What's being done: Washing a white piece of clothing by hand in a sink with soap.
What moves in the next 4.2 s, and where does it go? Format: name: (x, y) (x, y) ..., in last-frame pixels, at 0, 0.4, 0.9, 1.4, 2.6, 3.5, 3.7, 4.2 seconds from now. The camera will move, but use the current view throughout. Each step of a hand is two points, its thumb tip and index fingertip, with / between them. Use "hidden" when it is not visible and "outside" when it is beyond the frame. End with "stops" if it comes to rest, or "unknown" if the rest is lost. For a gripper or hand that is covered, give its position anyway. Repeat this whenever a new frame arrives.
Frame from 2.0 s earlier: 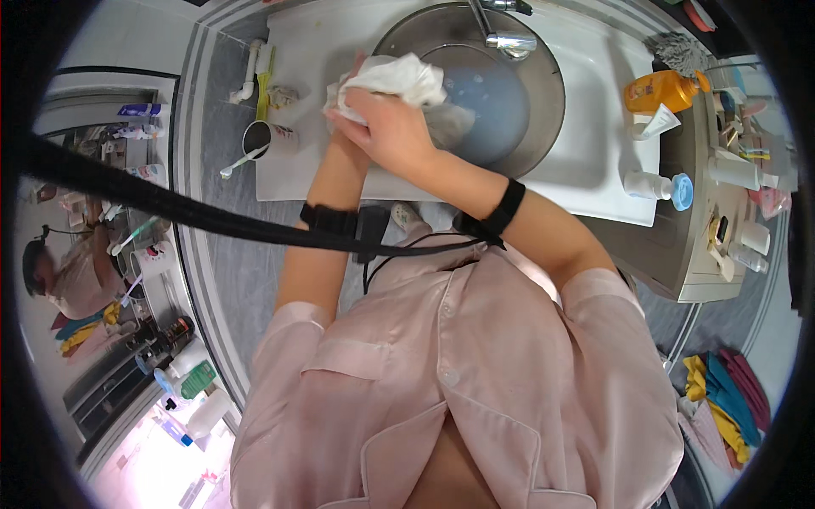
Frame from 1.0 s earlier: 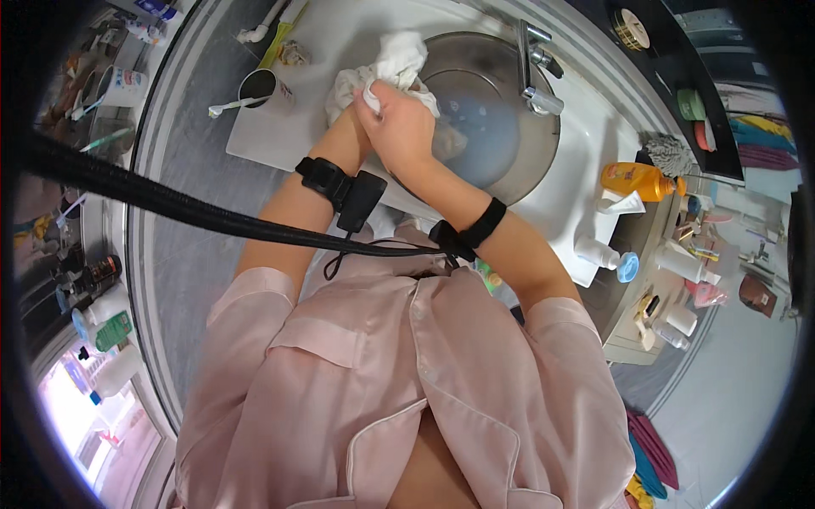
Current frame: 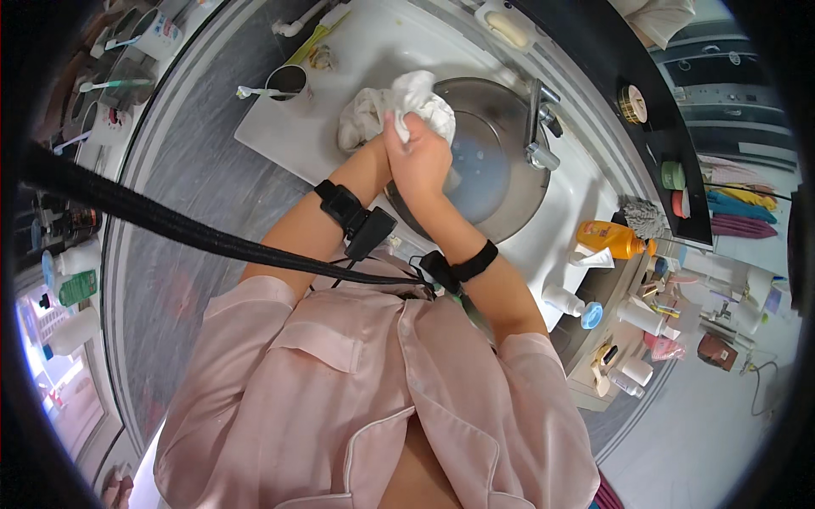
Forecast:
white garment: (401, 102) (387, 106) (438, 110) (488, 97) (423, 116) (405, 117) (413, 101) (406, 105)
left hand: (435, 100)/(451, 108) (436, 99)/(454, 102) (439, 91)/(452, 95) (471, 62)/(489, 60) (408, 99)/(423, 107) (447, 110)/(460, 119) (439, 108)/(449, 118) (441, 112)/(449, 120)
right hand: (398, 114)/(407, 128) (429, 96)/(434, 114) (485, 75)/(476, 82) (568, 56)/(541, 46) (428, 113)/(444, 116) (450, 92)/(454, 98) (402, 118)/(407, 120) (404, 114)/(413, 127)

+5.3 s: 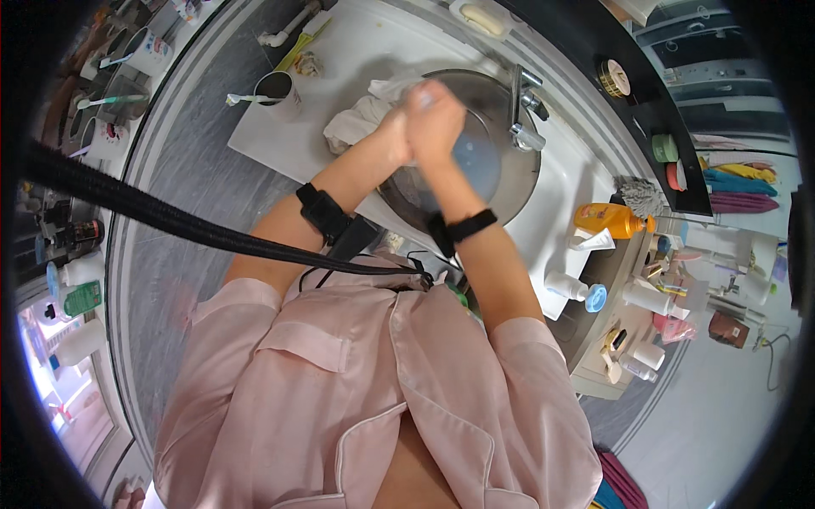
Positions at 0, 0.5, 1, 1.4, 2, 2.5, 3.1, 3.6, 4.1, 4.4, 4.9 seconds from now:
white garment: (377, 111) (387, 108) (416, 130) (433, 124) (406, 106) (381, 111) (385, 108) (405, 86) (442, 115) (446, 101) (431, 103)
left hand: (420, 100)/(431, 109) (410, 91)/(425, 104) (436, 94)/(444, 105) (465, 107)/(472, 91) (397, 74)/(428, 89) (395, 92)/(411, 101) (381, 89)/(402, 94) (429, 23)/(427, 24) (449, 69)/(440, 51) (428, 119)/(416, 80) (402, 88)/(391, 80)
right hand: (412, 95)/(415, 99) (420, 85)/(422, 95) (459, 92)/(462, 105) (504, 81)/(454, 71) (408, 109)/(433, 107) (402, 108)/(409, 105) (368, 119)/(377, 118) (433, 75)/(435, 65) (487, 112)/(460, 102) (498, 119)/(502, 99) (514, 108)/(523, 85)

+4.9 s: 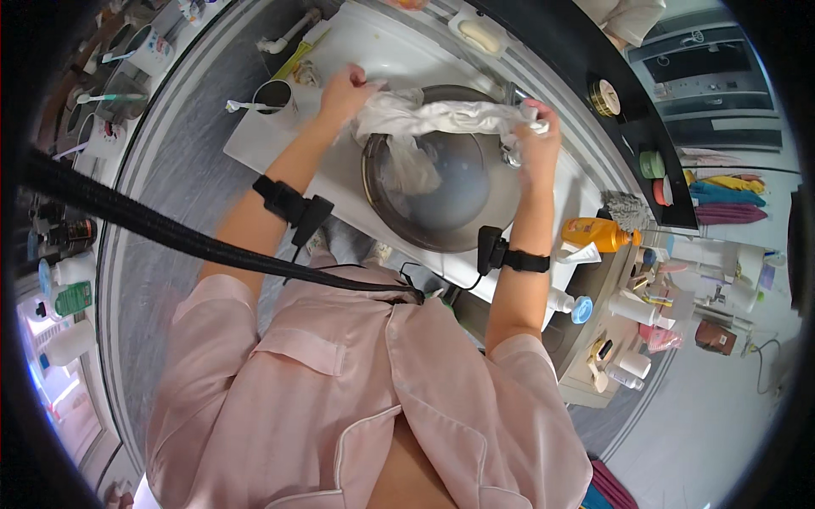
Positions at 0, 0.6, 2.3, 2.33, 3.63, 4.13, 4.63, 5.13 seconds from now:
white garment: (427, 118) (384, 117) (389, 123) (390, 123) (382, 113) (392, 110) (400, 111) (390, 109)
left hand: (398, 102)/(387, 94) (400, 120)/(418, 123) (407, 130)/(422, 134) (407, 129)/(422, 133) (404, 119)/(417, 131) (399, 117)/(415, 123) (416, 107)/(427, 116) (399, 110)/(404, 119)
right hand: (506, 125)/(516, 104) (402, 128)/(413, 124) (419, 123)/(429, 128) (413, 130)/(424, 135) (388, 125)/(399, 124) (362, 118)/(374, 119) (371, 118)/(381, 115) (383, 120)/(395, 121)

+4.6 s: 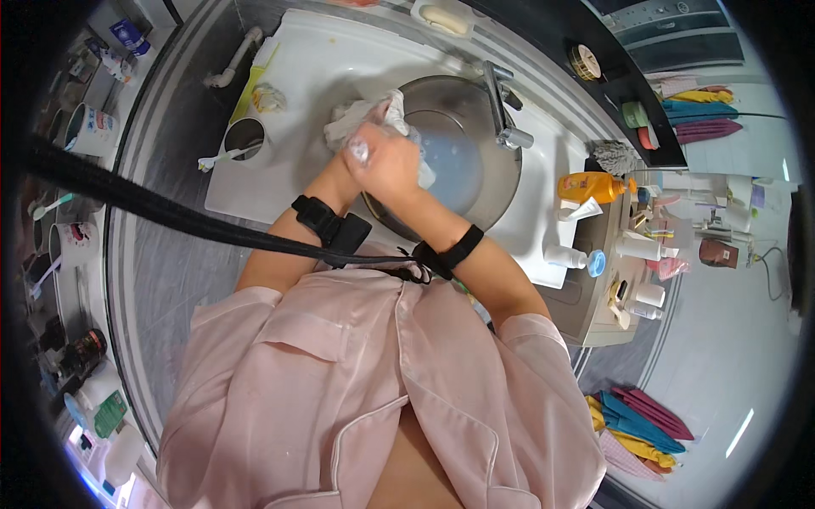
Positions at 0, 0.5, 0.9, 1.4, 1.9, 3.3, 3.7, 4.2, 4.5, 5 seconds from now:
white garment: (382, 118) (373, 120) (366, 123) (379, 125) (386, 130) (370, 126) stops
left hand: (394, 108)/(410, 115) (381, 117)/(391, 126) (380, 128)/(397, 128) (382, 74)/(369, 75) (462, 181)/(447, 160) (389, 114)/(409, 110) (382, 112)/(405, 112) (383, 114)/(400, 116) stops
right hand: (358, 136)/(367, 129) (370, 133)/(381, 131) (376, 137)/(387, 137) (406, 150)/(407, 152) (437, 143)/(435, 131) (385, 117)/(395, 115) (363, 152)/(374, 144) (385, 128)/(389, 127) (401, 105)/(404, 108) (384, 117)/(389, 118)

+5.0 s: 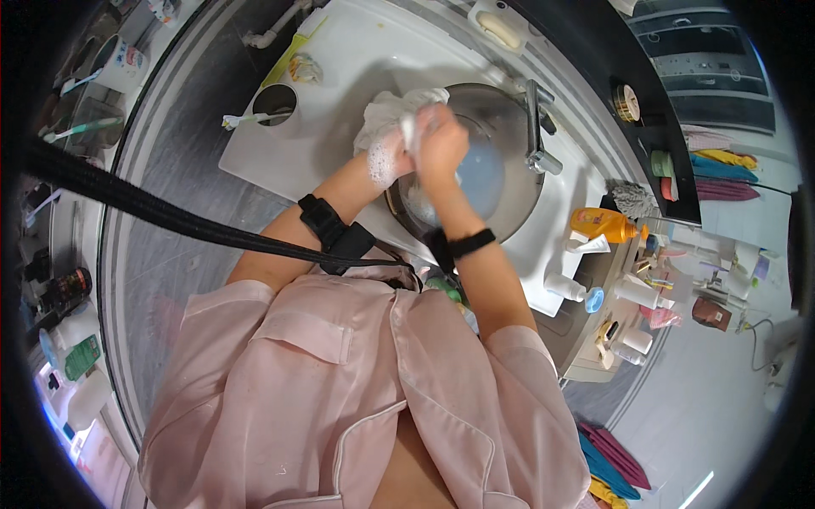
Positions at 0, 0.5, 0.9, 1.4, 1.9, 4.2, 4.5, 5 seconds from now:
white garment: (402, 120) (402, 118) (405, 119) (410, 124) (414, 132) (443, 149) (439, 150) (436, 149)
left hand: (419, 114)/(436, 116) (418, 106)/(438, 112) (416, 109)/(436, 110) (425, 115)/(442, 112) (419, 129)/(435, 129) (397, 122)/(417, 124) (378, 125)/(397, 130) (386, 128)/(399, 130)
right hand: (422, 113)/(426, 116) (403, 124)/(410, 128) (418, 115)/(422, 123) (445, 108)/(445, 119) (464, 110)/(471, 124) (407, 123)/(410, 125) (376, 134)/(381, 133) (378, 140)/(384, 138)

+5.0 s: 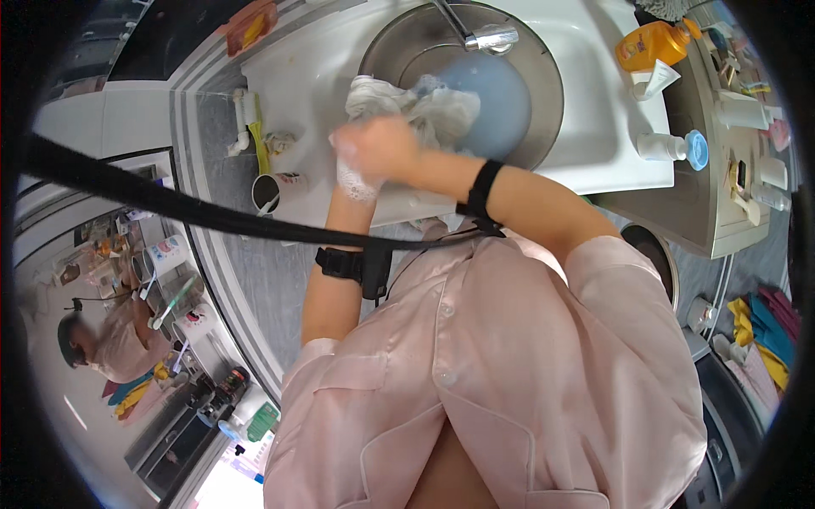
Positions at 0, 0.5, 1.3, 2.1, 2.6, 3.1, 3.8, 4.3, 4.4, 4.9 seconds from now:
left hand: (360, 128)/(371, 120) (361, 131)/(377, 120) (360, 123)/(374, 112) (351, 123)/(363, 113) (347, 123)/(359, 109) (343, 134)/(360, 123) (408, 149)/(386, 123) (399, 151)/(386, 127) (405, 147)/(394, 118) (398, 135)/(393, 120)
right hand: (346, 153)/(351, 146) (345, 151)/(355, 146) (360, 119)/(371, 118) (330, 161)/(346, 155) (329, 181)/(337, 170) (330, 193)/(342, 182) (349, 119)/(357, 113) (346, 145)/(356, 139) (356, 107)/(363, 106) (357, 110)/(369, 105)

